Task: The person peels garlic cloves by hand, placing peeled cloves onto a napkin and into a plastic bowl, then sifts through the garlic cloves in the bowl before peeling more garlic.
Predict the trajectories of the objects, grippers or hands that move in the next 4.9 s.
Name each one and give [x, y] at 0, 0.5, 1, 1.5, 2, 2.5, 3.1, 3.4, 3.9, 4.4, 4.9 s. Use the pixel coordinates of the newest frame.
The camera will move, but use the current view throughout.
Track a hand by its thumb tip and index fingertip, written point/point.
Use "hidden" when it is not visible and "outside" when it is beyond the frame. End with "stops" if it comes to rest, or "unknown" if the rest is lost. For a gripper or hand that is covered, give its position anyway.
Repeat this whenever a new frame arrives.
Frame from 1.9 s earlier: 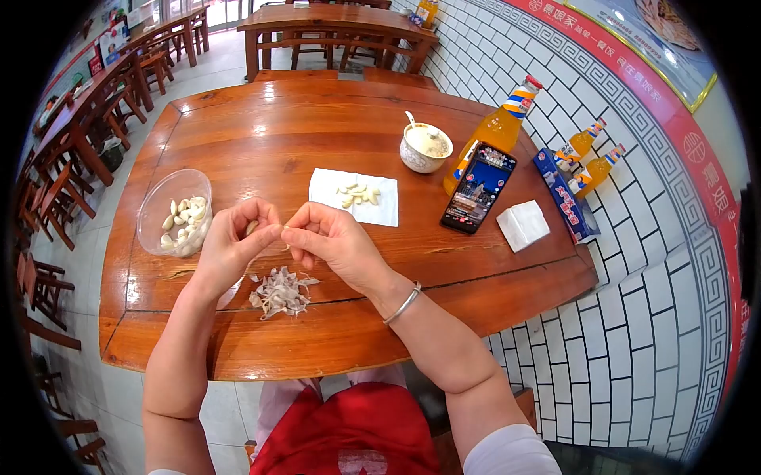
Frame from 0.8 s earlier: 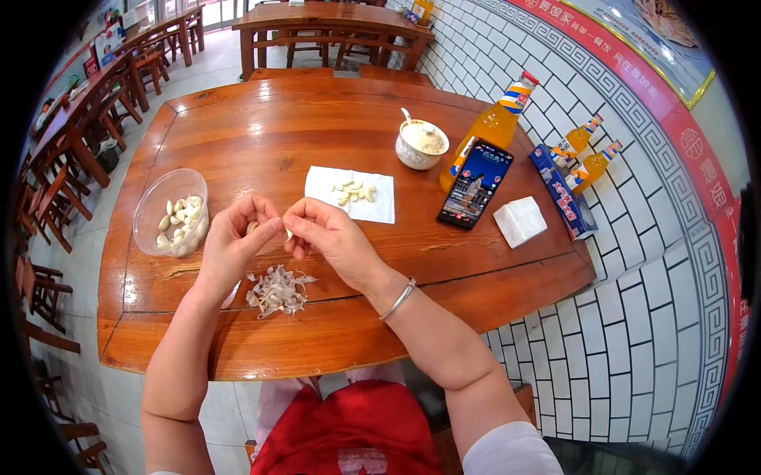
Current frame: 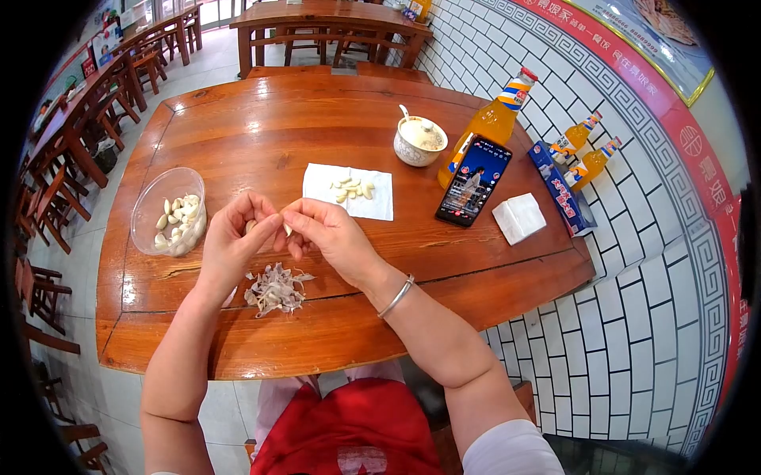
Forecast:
left hand: [279, 215]/[274, 219] [274, 213]/[271, 214] [273, 215]/[268, 217] [275, 212]/[273, 218] [280, 216]/[276, 216] [284, 227]/[278, 221] stops
right hand: [289, 211]/[280, 228] [287, 216]/[275, 222] [289, 214]/[284, 214] stops

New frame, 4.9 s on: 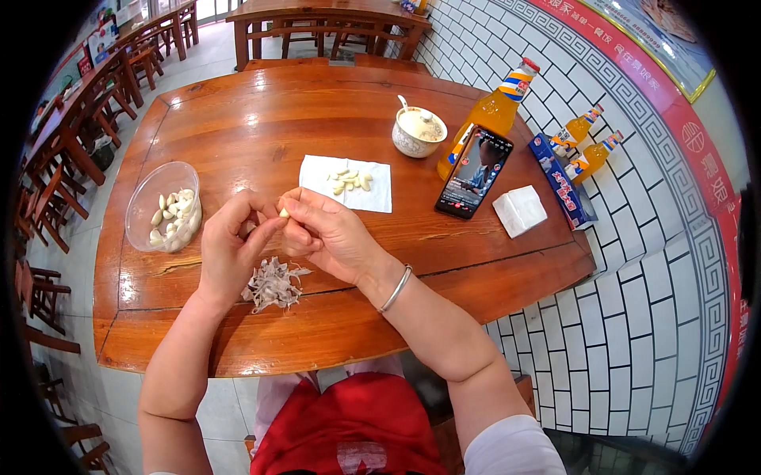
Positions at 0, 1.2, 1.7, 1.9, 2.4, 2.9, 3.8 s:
small pale garlic clove: [284, 213] [279, 204] [279, 209] [276, 210] [282, 202] [285, 211] [272, 199]
left hand: [280, 220]/[268, 217] [268, 205]/[266, 209] [268, 204]/[265, 207] [266, 204]/[264, 208] [277, 213]/[276, 202] [283, 222]/[276, 207] [270, 203]/[275, 208]
right hand: [292, 198]/[285, 207] [280, 209]/[286, 203] [277, 217]/[288, 207] [275, 218]/[286, 208] [292, 197]/[290, 198] [291, 199]/[290, 194] [281, 210]/[280, 195]

